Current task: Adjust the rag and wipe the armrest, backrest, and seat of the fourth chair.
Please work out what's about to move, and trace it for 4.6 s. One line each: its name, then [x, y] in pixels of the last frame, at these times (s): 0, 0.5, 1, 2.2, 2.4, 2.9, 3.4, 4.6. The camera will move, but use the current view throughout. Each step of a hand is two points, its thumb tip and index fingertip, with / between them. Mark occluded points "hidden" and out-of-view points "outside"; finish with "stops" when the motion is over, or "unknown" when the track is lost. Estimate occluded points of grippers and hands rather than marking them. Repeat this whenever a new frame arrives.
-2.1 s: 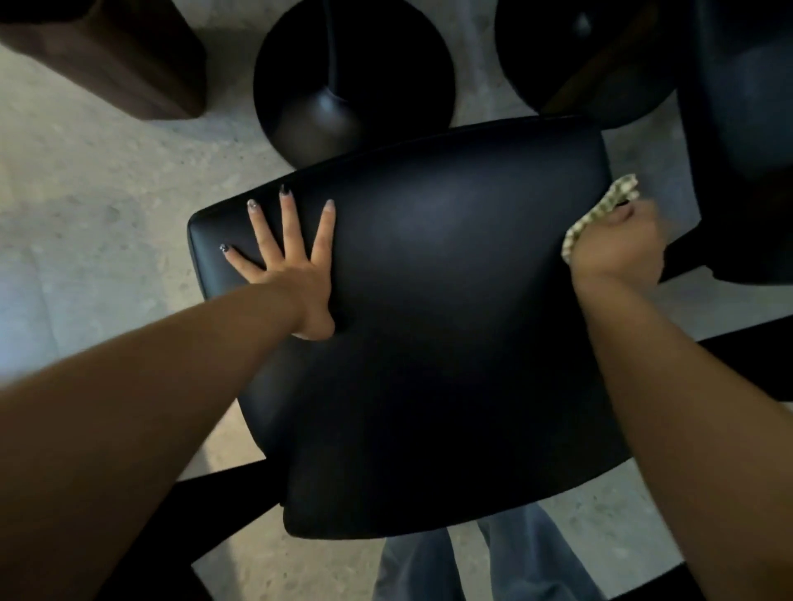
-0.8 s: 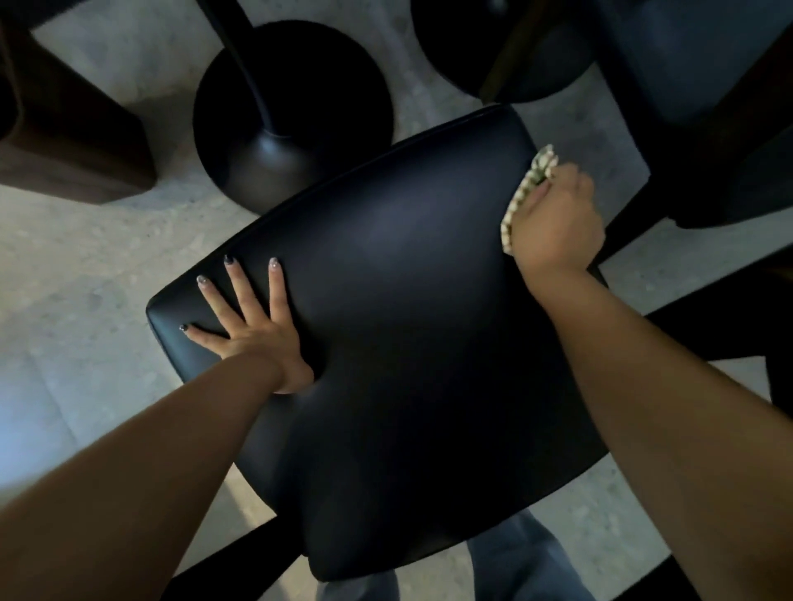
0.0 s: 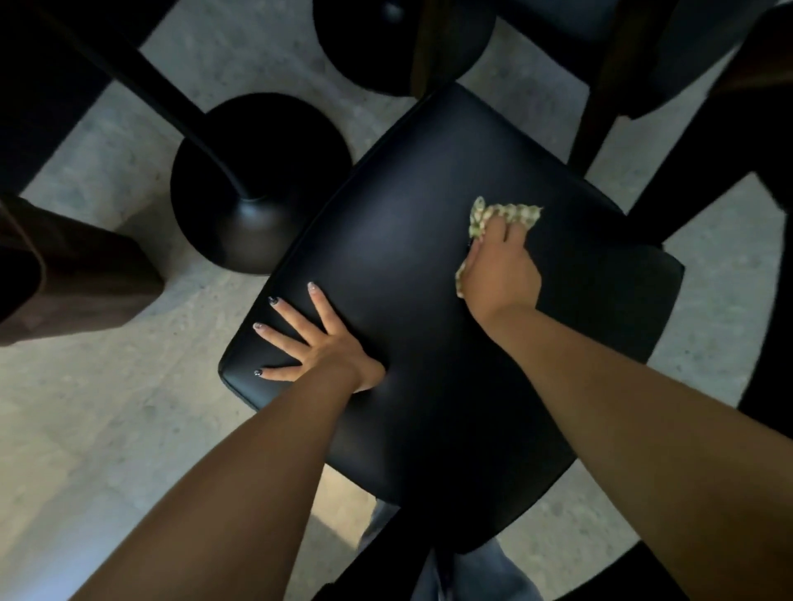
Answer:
checkered rag: [494, 223] [625, 292] [651, 295] [597, 271] [471, 225] [580, 345] [589, 433] [435, 295]
left hand: [373, 376]/[296, 290] [389, 353]/[326, 253] [438, 257]/[482, 146] [413, 225]/[479, 149] [409, 227]/[479, 150] [410, 225]/[479, 150] [411, 230]/[481, 151] [420, 244]/[480, 147]
right hand: [479, 244]/[495, 228] [606, 308]/[622, 305] [646, 293]/[681, 301] [541, 279]/[587, 272] [438, 260]/[457, 226] [529, 343]/[570, 341] [560, 436]/[606, 453] [406, 321]/[430, 286]

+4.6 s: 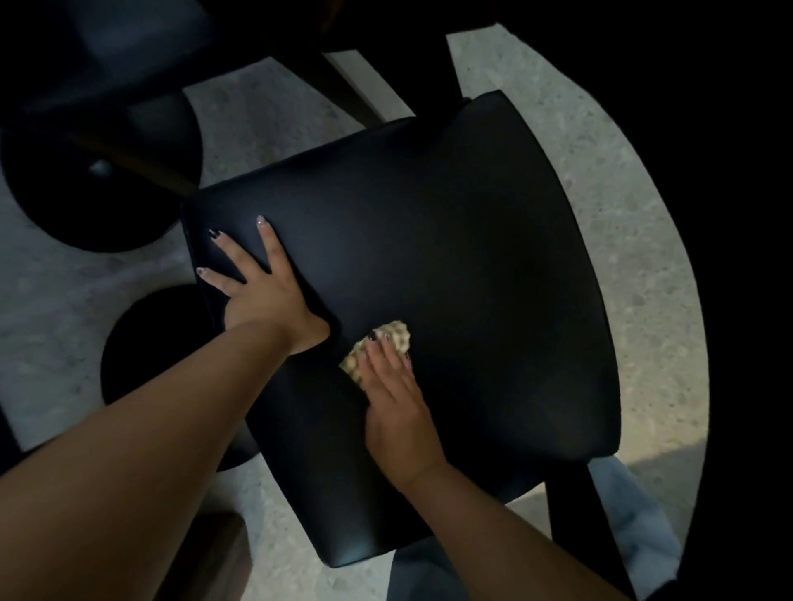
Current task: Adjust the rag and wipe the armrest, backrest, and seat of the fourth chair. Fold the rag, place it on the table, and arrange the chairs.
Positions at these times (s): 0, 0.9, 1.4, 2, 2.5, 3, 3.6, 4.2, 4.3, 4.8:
checkered rag: [377, 347] [342, 157] [167, 240] [253, 225] [322, 213] [462, 439] hidden hidden hidden hidden
left hand: [324, 323]/[262, 217] [247, 391]/[203, 355] [269, 431]/[220, 411] [208, 492]/[182, 485] [339, 482]/[268, 457] [500, 584]/[383, 559] unknown
right hand: [384, 391]/[366, 347] [369, 184]/[361, 130] [191, 228]/[184, 223] [259, 494]/[273, 487] [364, 219]/[311, 180] [504, 454]/[416, 416] unknown

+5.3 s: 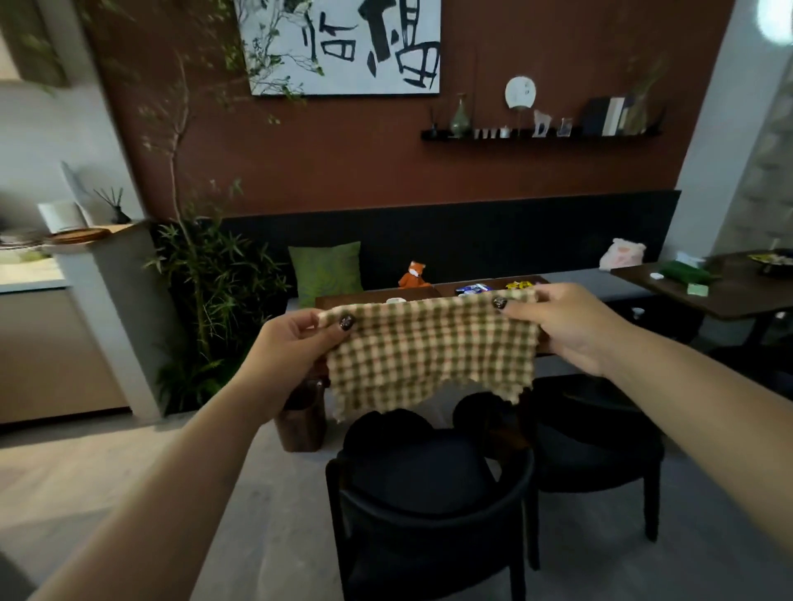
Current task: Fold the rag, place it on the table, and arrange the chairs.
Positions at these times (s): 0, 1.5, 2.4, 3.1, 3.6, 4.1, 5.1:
checkered rag: [429, 347] [508, 353] [494, 351] [479, 395] [460, 400] [413, 396] [437, 363]
left hand: [349, 325]/[353, 324] [467, 348]/[464, 331] [457, 358]/[451, 339] [473, 357]/[495, 361] [434, 354]/[462, 355] [372, 344]/[384, 354] [421, 350]/[418, 348]
right hand: [497, 310]/[493, 303] [590, 337]/[577, 318] [577, 309]/[567, 303] [511, 347]/[506, 343] [492, 366]/[487, 346] [423, 361]/[412, 372] [444, 345]/[444, 341]

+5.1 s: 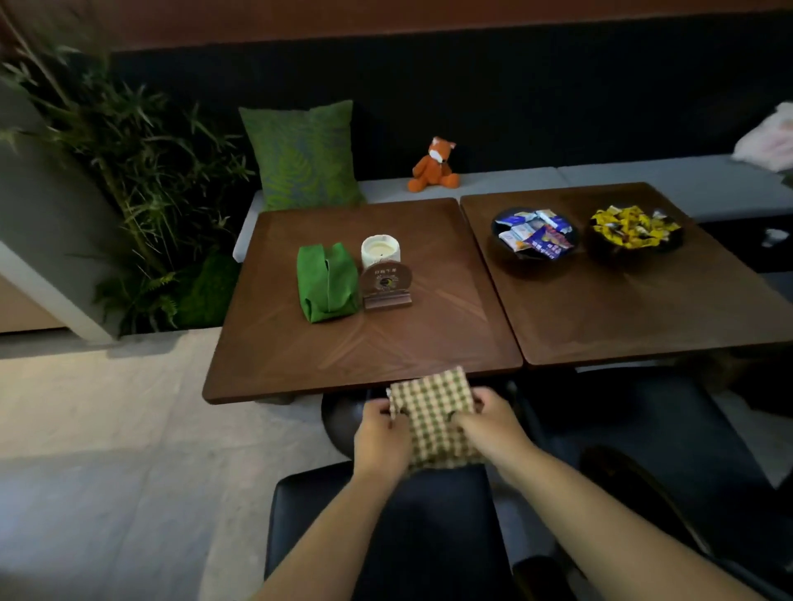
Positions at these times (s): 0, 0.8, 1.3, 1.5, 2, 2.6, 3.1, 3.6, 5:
checkered rag: [434, 418] [427, 339] stops
left hand: [397, 413]/[392, 406] [399, 373]/[384, 352] [362, 521]/[343, 467] outside/[311, 581] outside outside outside outside outside
right hand: [450, 413]/[451, 396] [431, 366]/[429, 334] [400, 556]/[409, 484] outside outside outside outside outside outside

